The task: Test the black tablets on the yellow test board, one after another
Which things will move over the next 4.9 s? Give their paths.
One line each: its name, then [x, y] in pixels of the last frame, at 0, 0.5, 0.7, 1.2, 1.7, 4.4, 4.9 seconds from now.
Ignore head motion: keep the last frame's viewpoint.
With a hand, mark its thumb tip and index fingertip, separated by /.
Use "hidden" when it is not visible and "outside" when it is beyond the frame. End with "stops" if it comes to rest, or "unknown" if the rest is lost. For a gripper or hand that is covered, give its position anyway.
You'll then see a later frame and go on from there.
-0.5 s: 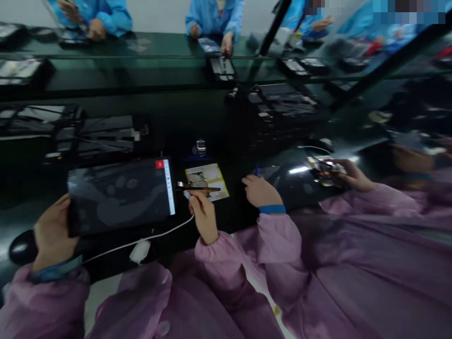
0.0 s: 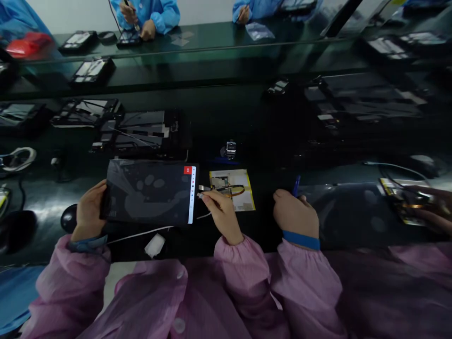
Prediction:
white cable with tag: [157, 231] [156, 231] [155, 232] [155, 232] [149, 233] [193, 232] [193, 233]
left hand: [115, 202]/[107, 189] [105, 189]/[109, 185] [107, 190]/[107, 186] [106, 186]/[112, 186] [110, 185]/[111, 179] unknown
right hand: [202, 195]/[195, 198] [328, 183]/[307, 175] [324, 184]/[306, 173] [326, 186]/[315, 171] [290, 182]/[263, 182] [195, 213]/[194, 214] [195, 212]/[192, 214]

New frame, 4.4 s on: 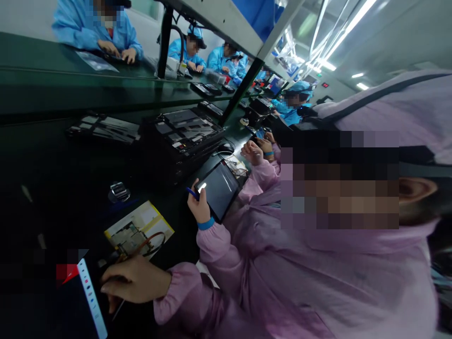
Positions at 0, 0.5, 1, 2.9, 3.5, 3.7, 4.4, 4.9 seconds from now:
black tablet: hidden hidden [45, 314] hidden outside outside outside outside
white cable with tag: [115, 314] [115, 314] [115, 316] outside outside outside outside outside
right hand: [104, 290]/[103, 294] [102, 291]/[99, 297] [104, 298]/[104, 293] [108, 283]/[104, 288] [92, 274]/[104, 261] [93, 271]/[104, 257] [99, 267]/[103, 265] [124, 271]/[111, 270]

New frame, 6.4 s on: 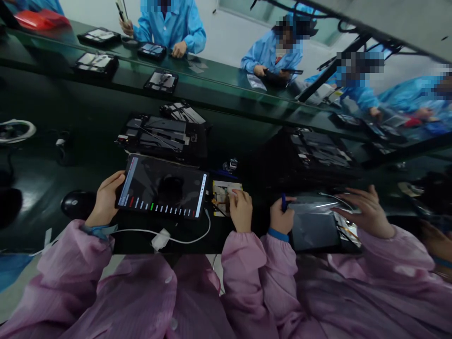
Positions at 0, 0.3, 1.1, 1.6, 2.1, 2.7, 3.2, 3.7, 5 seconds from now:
left hand: [126, 177]/[125, 173] [125, 176]/[125, 172] [125, 171]/[129, 169] [124, 170]/[129, 168] [126, 170]/[128, 168] [128, 175]/[127, 172] [128, 178]/[127, 174] [127, 176]/[127, 172] [208, 194]/[210, 194]
right hand: [235, 195]/[230, 190] [244, 194]/[241, 190] [273, 197]/[269, 181] [223, 188]/[225, 181] [212, 207]/[212, 199] [226, 192]/[223, 188] [232, 191]/[227, 186] [223, 188]/[224, 182] [282, 196]/[268, 187]

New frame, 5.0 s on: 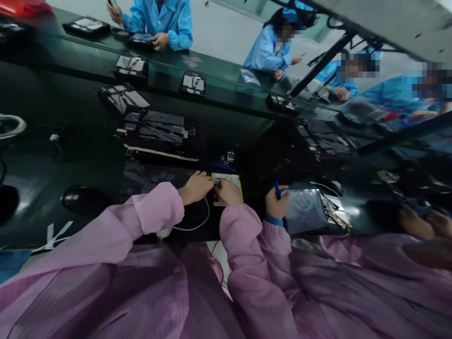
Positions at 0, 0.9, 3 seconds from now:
blue pry tool: [223, 166] [223, 166] [235, 164]
left hand: [209, 186]/[211, 186] [225, 193]/[229, 184] [137, 207]/[144, 191]
right hand: [278, 185]/[265, 177] [281, 193]/[266, 181] [242, 173]/[243, 169]

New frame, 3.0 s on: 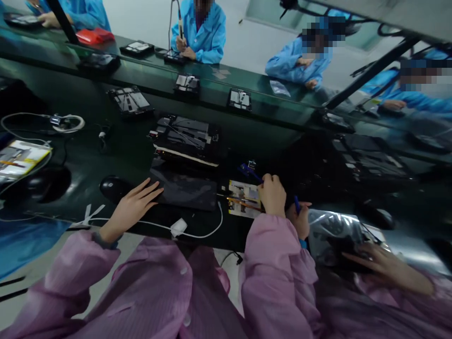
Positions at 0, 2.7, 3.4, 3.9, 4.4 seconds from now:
black tablet: [184, 186] [222, 164] [225, 164] [218, 166] [211, 162]
blue pry tool: [256, 175] [250, 252] [230, 251] hidden hidden
left hand: [157, 203]/[164, 190] [214, 176]/[209, 164] [215, 178]/[209, 166] [198, 166]/[196, 161] [182, 166]/[182, 163]
right hand: [262, 185]/[263, 180] [308, 208]/[295, 197] [311, 209]/[300, 200] unknown

